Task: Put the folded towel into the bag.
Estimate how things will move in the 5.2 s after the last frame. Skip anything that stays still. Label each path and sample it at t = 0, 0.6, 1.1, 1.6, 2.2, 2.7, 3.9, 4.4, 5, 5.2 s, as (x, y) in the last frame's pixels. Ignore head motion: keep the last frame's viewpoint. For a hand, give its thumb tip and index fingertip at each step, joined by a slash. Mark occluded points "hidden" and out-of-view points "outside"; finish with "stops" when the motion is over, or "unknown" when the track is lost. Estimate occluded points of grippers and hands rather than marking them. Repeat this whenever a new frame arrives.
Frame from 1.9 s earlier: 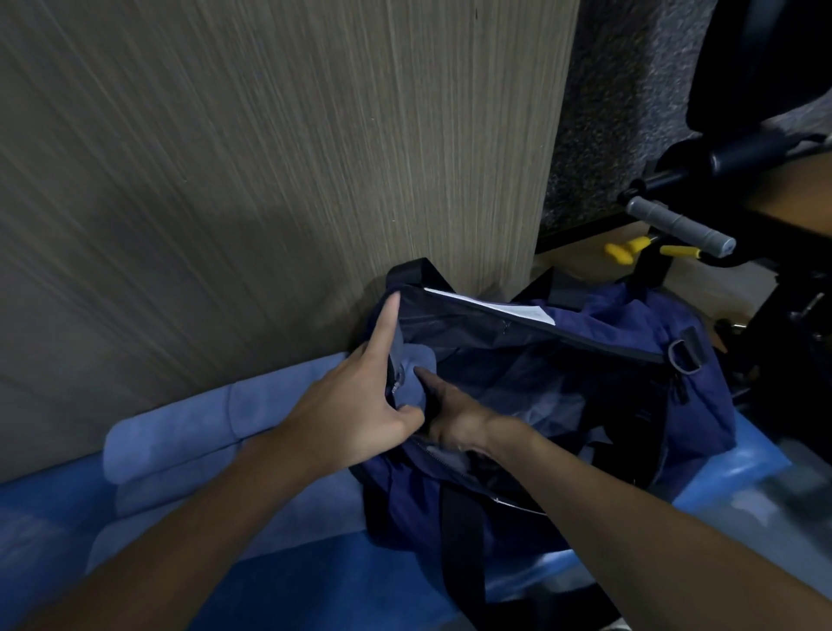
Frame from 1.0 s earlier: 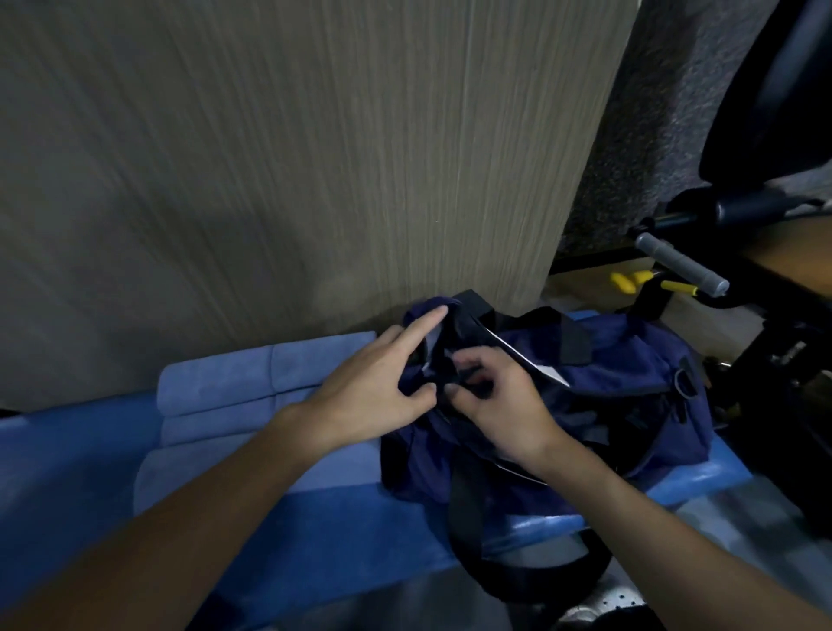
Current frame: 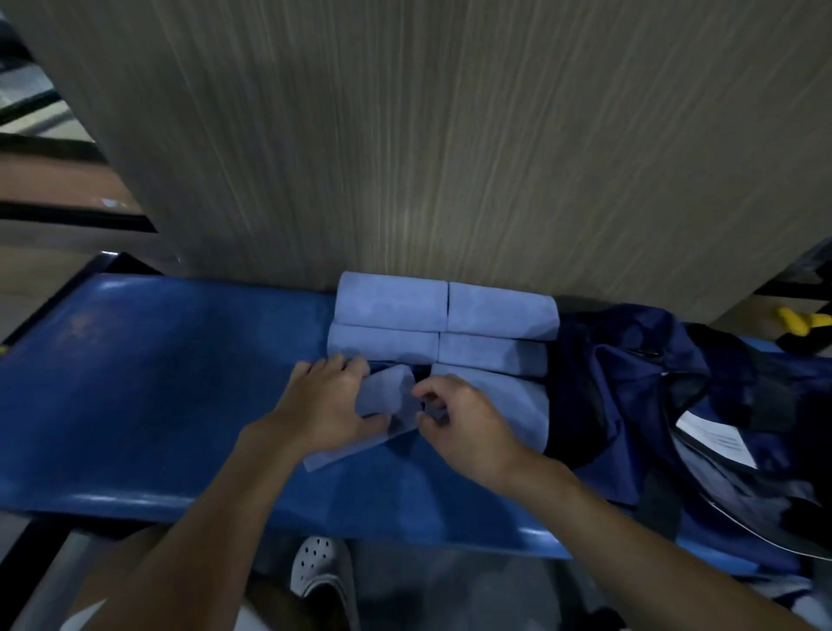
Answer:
navy duffel bag: (695, 429) (695, 429) (695, 429) (697, 397) (692, 407) (672, 437) (656, 436) (667, 428) (675, 428) (678, 432)
rolled blue towel: (364, 411) (427, 404) (748, 451) (810, 536) (761, 505) (778, 397) (732, 404) (701, 392) (672, 378) (667, 382)
left hand: (389, 412)/(364, 391) (437, 363)/(441, 361) (710, 367)/(708, 348) (673, 407)/(658, 384) (663, 415)/(761, 311) (673, 393)/(756, 270) (718, 330)/(729, 310) (714, 326)/(799, 231) (694, 343)/(756, 241) (676, 353)/(761, 250)
right hand: (416, 409)/(411, 391) (434, 370)/(448, 336) (756, 393)/(775, 348) outside (768, 452)/(758, 413) (777, 374)/(802, 331) (714, 391)/(750, 336) (684, 381)/(714, 339) (640, 402)/(682, 356) (636, 410)/(677, 363)

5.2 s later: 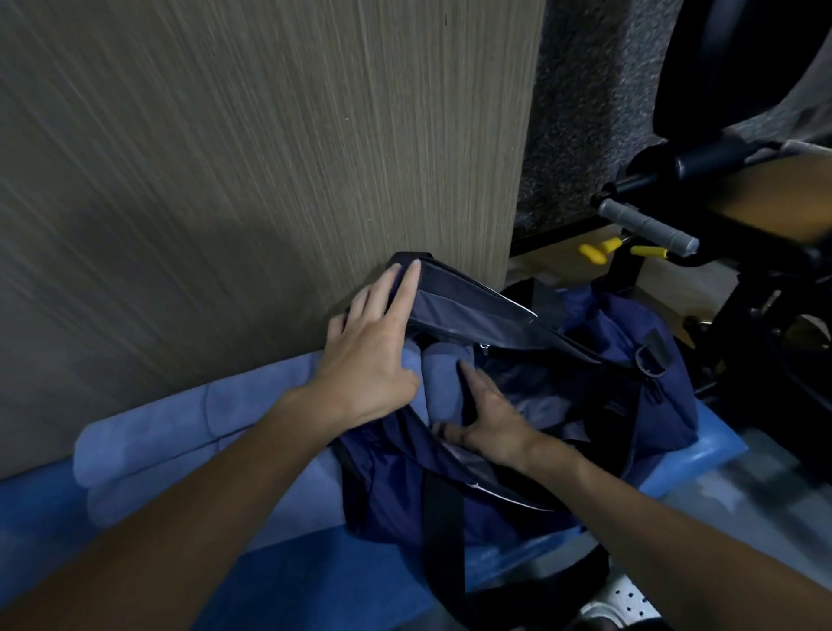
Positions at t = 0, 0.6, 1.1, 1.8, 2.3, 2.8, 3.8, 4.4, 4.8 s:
rolled blue towel: (299, 505) (299, 505) (299, 505) (299, 505) (299, 505) (299, 505) (258, 506) (169, 529) (232, 475)
left hand: (409, 371)/(416, 256) (395, 406)/(401, 291) (394, 416)/(397, 301) (390, 407)/(426, 326) (403, 395)/(393, 288) (277, 422)/(302, 393) (214, 537)/(212, 502) (164, 510)/(173, 489) (194, 460)/(236, 429)
right hand: (431, 426)/(463, 358) (429, 429)/(458, 359) (431, 439)/(442, 366) (423, 420)/(440, 363) (433, 436)/(436, 385) (357, 455)/(357, 450) (266, 545)/(251, 465) (139, 569)/(186, 472) (194, 491)/(238, 415)

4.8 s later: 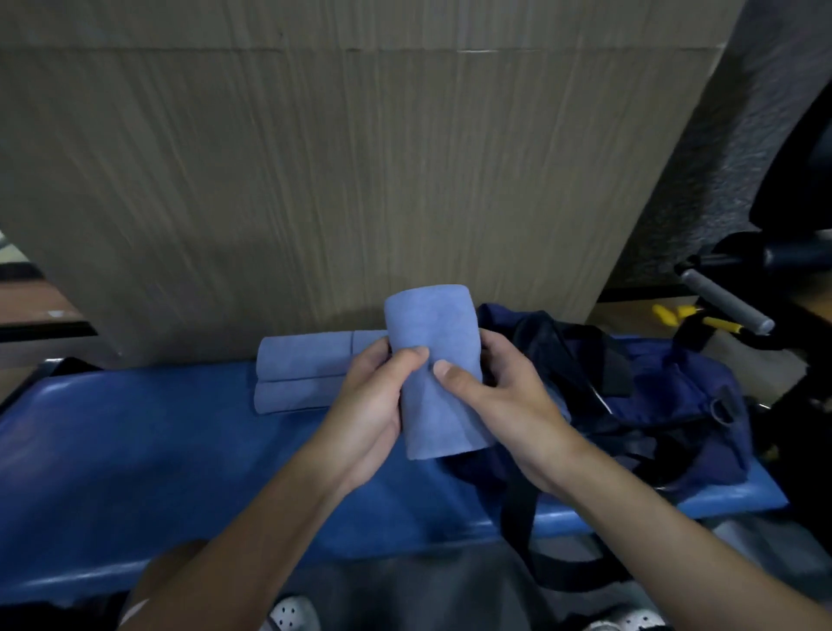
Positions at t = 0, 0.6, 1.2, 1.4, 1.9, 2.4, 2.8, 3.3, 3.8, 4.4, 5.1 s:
navy duffel bag: (605, 403) (605, 403) (586, 417) (588, 411) (609, 405) (608, 395) (606, 401) (604, 404) (605, 408) (604, 411) (612, 414)
rolled blue towel: (438, 371) (637, 419) (666, 446) (660, 447) (592, 394) (580, 386) (579, 389) (576, 387) (575, 386) (574, 386) (554, 379)
left hand: (425, 353)/(440, 346) (606, 369)/(607, 348) (587, 381)/(604, 362) (591, 348)/(608, 314) (616, 312)/(633, 273) (623, 306)/(631, 268) (599, 321)/(623, 278) (586, 324)/(615, 285) (588, 328)/(611, 293) (578, 334)/(606, 297) (519, 359)/(547, 332)
right hand: (436, 365)/(449, 336) (641, 400)/(653, 376) (673, 422)/(697, 394) (663, 426)/(675, 389) (600, 375)/(614, 376) (576, 382)/(594, 362) (575, 394)/(600, 375) (565, 405)/(594, 360) (567, 397)/(579, 365) (567, 404)/(583, 370) (564, 397)/(553, 391)

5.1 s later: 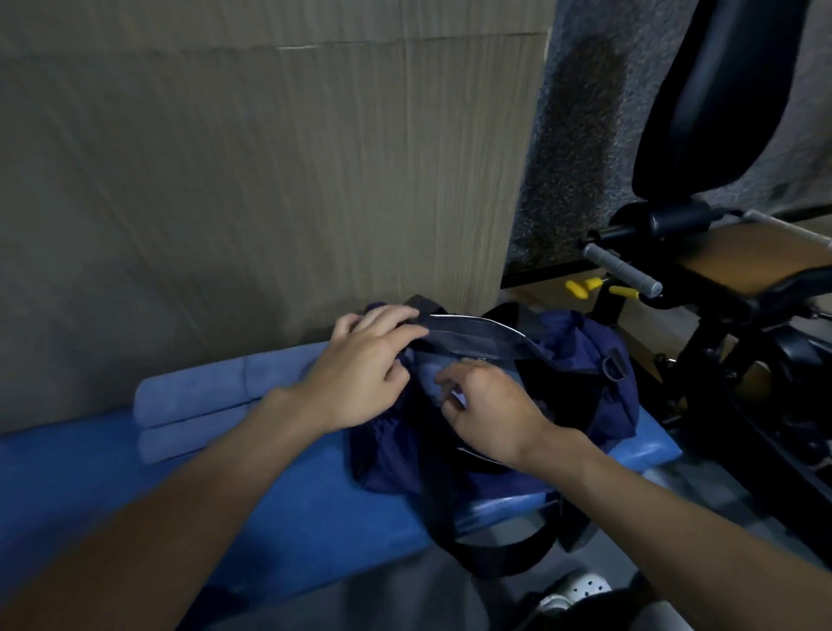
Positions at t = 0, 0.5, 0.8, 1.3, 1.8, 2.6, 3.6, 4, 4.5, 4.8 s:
navy duffel bag: (494, 403) (540, 388) (540, 388) (540, 388) (540, 388) (540, 388) (430, 419) (442, 427) (435, 420) (432, 419)
rolled blue towel: (191, 392) (191, 392) (191, 392) (201, 395) (146, 383) (408, 404) (543, 413) (524, 383) (535, 372) (542, 379)
left hand: (393, 365)/(423, 331) (191, 427)/(206, 397) (163, 444)/(161, 413) (156, 443)/(164, 412) (117, 418)/(83, 401) (401, 380)/(416, 381) (544, 394)/(518, 353) (512, 355)/(509, 347) (541, 357)/(535, 354) (543, 361)/(544, 344)
right hand: (445, 395)/(438, 389) (265, 430)/(268, 442) (230, 406)/(236, 399) (185, 404)/(202, 361) (143, 391)/(164, 367) (422, 379)/(418, 385) (593, 347)/(575, 334) (596, 323)/(582, 314) (601, 313)/(582, 287) (584, 349)/(595, 294)

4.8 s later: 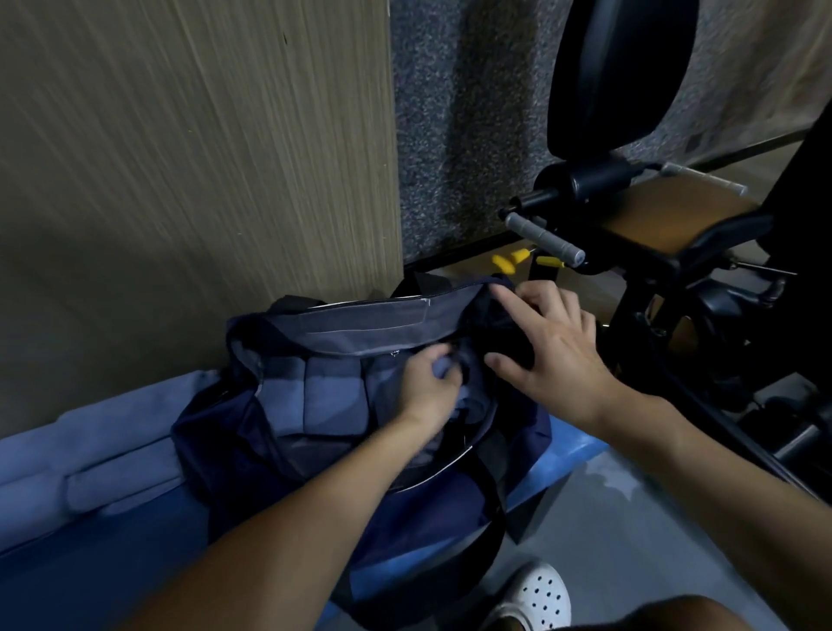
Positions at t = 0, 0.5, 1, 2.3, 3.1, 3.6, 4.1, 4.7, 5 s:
navy duffel bag: (370, 423) (369, 427) (374, 428) (374, 430) (401, 417) (404, 414) (448, 416) stops
rolled blue towel: (452, 388) (436, 386) (428, 390) (435, 387) hidden hidden hidden hidden hidden
left hand: (452, 366)/(453, 345) (438, 373)/(441, 363) (443, 387)/(437, 365) (454, 404)/(440, 359) (265, 445)/(288, 364) (269, 443)/(266, 365) outside/(37, 483) (6, 482)/(33, 458) (7, 468)/outside
right hand: (488, 354)/(495, 283) (489, 377)/(477, 276) (498, 371)/(493, 255) (521, 389)/(519, 290) (483, 383)/(494, 291) (455, 410)/(454, 320) (108, 457)/(87, 432) (112, 448)/(125, 402) (96, 445)/(105, 402)

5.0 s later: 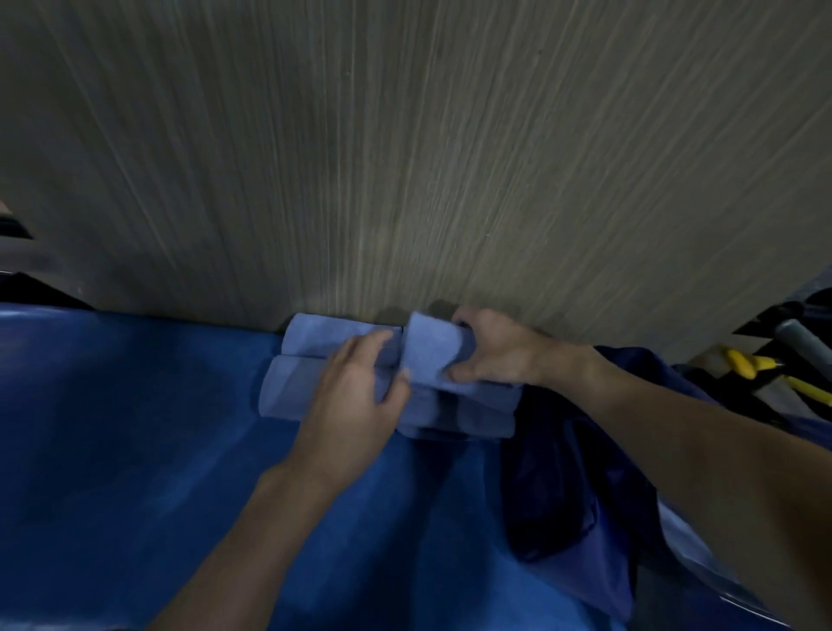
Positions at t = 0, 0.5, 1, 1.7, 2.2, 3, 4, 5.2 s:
navy duffel bag: (624, 501) (624, 501) (624, 501) (629, 465) (623, 476) (626, 467) (631, 476) (640, 487)
rolled blue towel: (455, 360) (510, 414) outside outside (781, 452) (643, 426) (594, 388) (586, 392)
left hand: (411, 367)/(393, 332) (504, 366)/(515, 375) outside (670, 442)/(766, 353) (652, 425)/(755, 341) (681, 365)/(818, 289) (650, 374)/(771, 277) (633, 393)/(734, 297)
right hand: (441, 373)/(450, 336) (516, 415)/(518, 365) outside outside (814, 409)/outside (649, 402)/(664, 388) (587, 391)/(609, 360) (556, 415)/(564, 360)

